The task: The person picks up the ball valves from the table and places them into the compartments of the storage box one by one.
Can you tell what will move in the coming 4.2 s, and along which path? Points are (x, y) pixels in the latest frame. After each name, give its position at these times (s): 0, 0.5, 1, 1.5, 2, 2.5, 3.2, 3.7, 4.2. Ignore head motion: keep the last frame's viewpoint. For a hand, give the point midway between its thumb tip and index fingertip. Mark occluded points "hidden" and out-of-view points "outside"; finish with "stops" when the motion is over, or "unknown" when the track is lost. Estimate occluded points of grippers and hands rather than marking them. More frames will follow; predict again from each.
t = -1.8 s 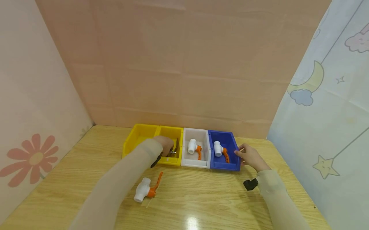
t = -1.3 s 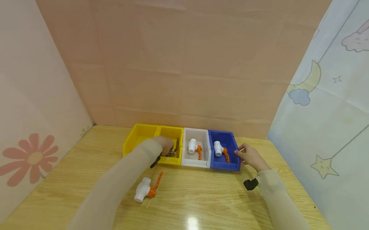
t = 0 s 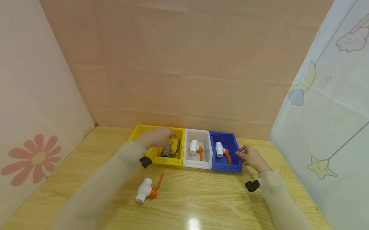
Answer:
white ball valve with orange handle: (148, 190) (148, 190) (148, 190) (148, 190) (147, 191) (147, 191) (148, 191) (152, 179) (153, 152)
left hand: (177, 143) (170, 152) (160, 177) (156, 195) (151, 199) (150, 200) (149, 201) (153, 188) (154, 158)

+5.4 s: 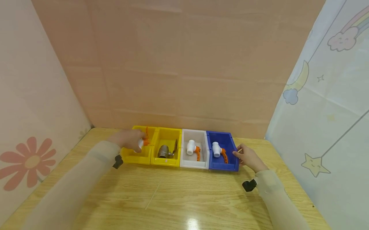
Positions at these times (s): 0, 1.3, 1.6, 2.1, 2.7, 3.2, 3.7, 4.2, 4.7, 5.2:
left hand: (143, 148) (144, 151) (145, 152) (145, 153) (145, 153) (145, 154) (145, 155) (146, 155) (149, 150) (148, 140)

